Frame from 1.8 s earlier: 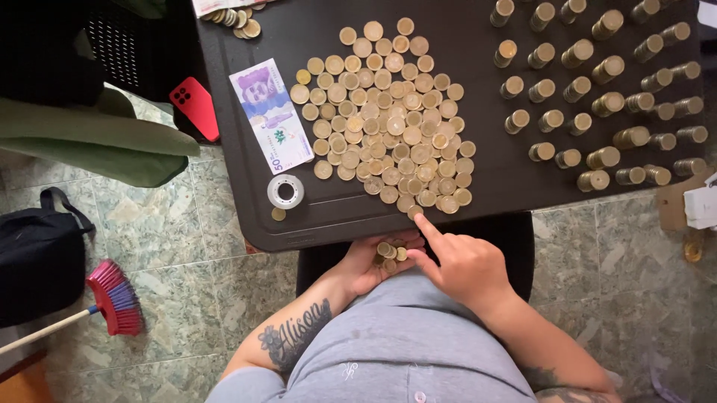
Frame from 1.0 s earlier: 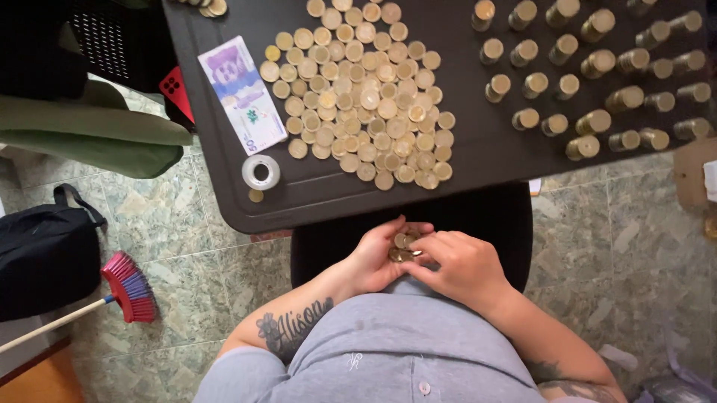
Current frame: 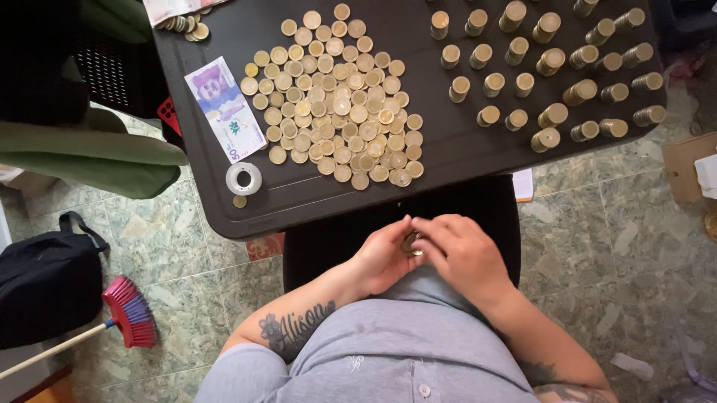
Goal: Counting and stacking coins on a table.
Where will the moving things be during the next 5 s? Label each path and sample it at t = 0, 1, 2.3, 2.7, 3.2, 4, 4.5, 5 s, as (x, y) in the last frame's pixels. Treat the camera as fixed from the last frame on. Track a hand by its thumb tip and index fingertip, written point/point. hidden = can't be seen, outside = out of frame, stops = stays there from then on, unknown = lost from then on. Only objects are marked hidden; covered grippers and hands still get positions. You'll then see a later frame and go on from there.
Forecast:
small stack of coins: (413, 243) (416, 184) (408, 153) (413, 152) (419, 149) (422, 159) (420, 156) (423, 152)
left hand: (406, 218)/(425, 228) (402, 176)/(409, 185) (411, 148)/(408, 155) (404, 155)/(398, 165) (413, 156)/(412, 169) (423, 152)/(411, 149) (409, 141)/(417, 130) (412, 132)/(417, 108)
right hand: (418, 245)/(416, 222) (478, 153)/(415, 152) (466, 114)/(399, 116) (464, 113)/(396, 117) (467, 111)/(399, 112) (467, 111)/(395, 114) (463, 116)/(398, 118) (464, 115)/(404, 120)

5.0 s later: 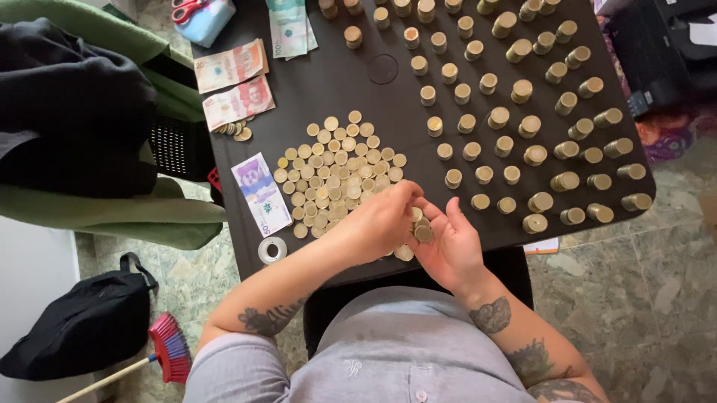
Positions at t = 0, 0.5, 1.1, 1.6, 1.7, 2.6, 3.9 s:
small stack of coins: (421, 227) (417, 229) (407, 222) (399, 216) (400, 216) (400, 214) (413, 206)
left hand: (410, 213)/(414, 194) (404, 212)/(408, 192) (382, 199)/(409, 195) (389, 200)/(404, 209) (389, 203)/(405, 208) (391, 203)/(406, 200) (406, 203)/(411, 189)
right hand: (455, 196)/(406, 199) (451, 194)/(399, 197) (384, 228)/(373, 221) (398, 237)/(402, 224) (400, 232)/(404, 220) (396, 229)/(397, 217) (408, 212)/(419, 187)

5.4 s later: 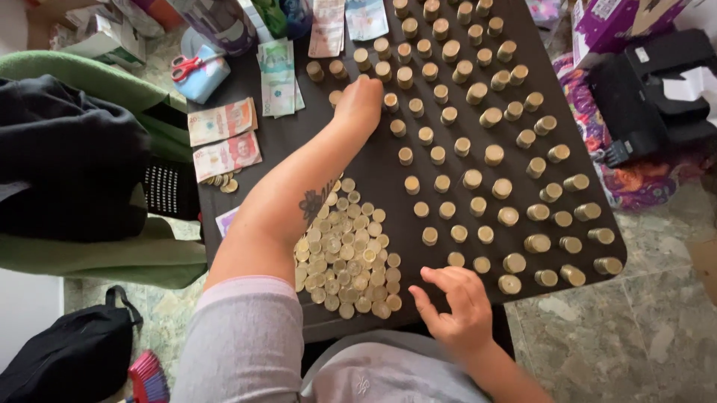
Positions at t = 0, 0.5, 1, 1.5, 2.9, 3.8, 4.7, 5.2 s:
handful of coins: hidden hidden (379, 309) (374, 324) (347, 341) hidden (368, 335) (367, 337)
left hand: (368, 99)/(372, 98) (357, 310)/(364, 312) (375, 313)/(395, 310) (362, 310)/(378, 311) (339, 313)/(352, 314) (351, 317)/(364, 314) (358, 315)/(374, 314) (362, 317)/(378, 319)
right hand: (415, 286)/(428, 274) (395, 325)/(393, 312) (382, 339)/(378, 307) (359, 351)/(365, 340) (332, 354)/(332, 325) (323, 344)/(325, 329) (350, 324)/(348, 309) (352, 315)/(350, 291)

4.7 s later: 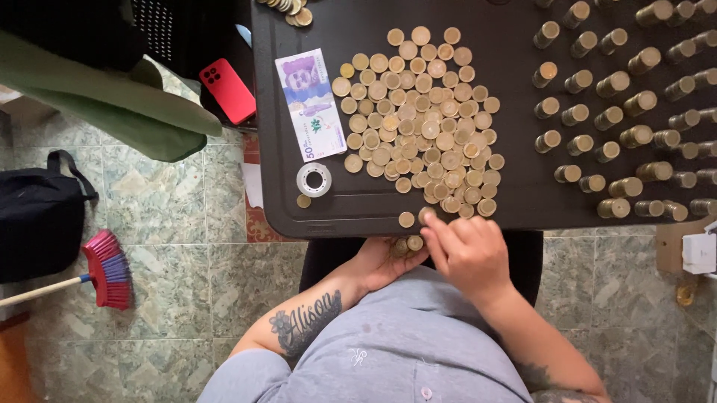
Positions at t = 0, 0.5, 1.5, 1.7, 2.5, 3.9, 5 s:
handful of coins: (408, 245) (407, 247) hidden hidden (369, 251) (347, 274) (469, 169)
left hand: (399, 223)/(418, 225) (404, 226)/(423, 231) (395, 221)/(416, 225) (364, 219)/(378, 221) (361, 230)/(378, 222) (346, 250)/(362, 260) (464, 151)/(479, 150)
right hand: (423, 231)/(426, 215) (427, 222)/(433, 195) (359, 224)/(365, 177) (351, 228)/(356, 182) (370, 215)/(380, 172) (393, 274)/(387, 256) (535, 160)/(479, 149)

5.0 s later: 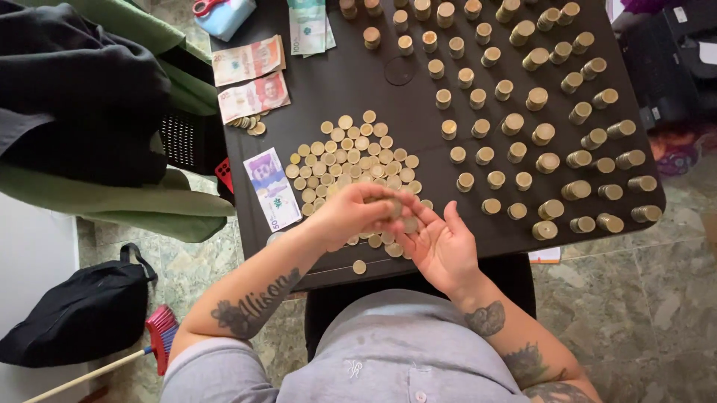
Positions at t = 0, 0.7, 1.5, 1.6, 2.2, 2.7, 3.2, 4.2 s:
handful of coins: (400, 215) (409, 215) (408, 212) (409, 212) (407, 213) (407, 210) (406, 213) (417, 233)
left hand: (391, 202)/(405, 198) (408, 210)/(408, 222) (407, 199)/(401, 204) (404, 198)/(396, 210) (405, 199)/(401, 208) (403, 183)/(402, 180) (407, 197)/(409, 200) (420, 210)/(441, 209)

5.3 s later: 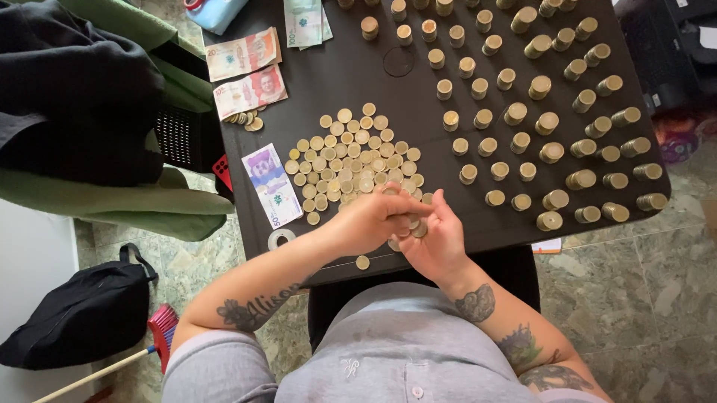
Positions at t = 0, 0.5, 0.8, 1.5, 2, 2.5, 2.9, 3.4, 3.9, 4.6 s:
handful of coins: (412, 227) (416, 224) (421, 218) (394, 219) (397, 207) (386, 212) (394, 216) (391, 231) stops
left hand: (406, 227)/(429, 211) (409, 225)/(429, 198) (440, 225)/(438, 180) (384, 192)/(404, 180) (385, 181)/(398, 183) (370, 181)/(395, 166) (383, 192)/(405, 186) (379, 203)/(414, 198) (380, 202)/(417, 202) (383, 200)/(410, 197)
right hand: (438, 189)/(389, 189) (430, 191)/(393, 189) (429, 192)/(401, 177) (421, 201)/(395, 201) (428, 210)/(432, 195) (422, 234)/(432, 209) (439, 210)/(443, 207) (415, 222)/(420, 194) (429, 217)/(428, 210) (394, 216)/(401, 207)

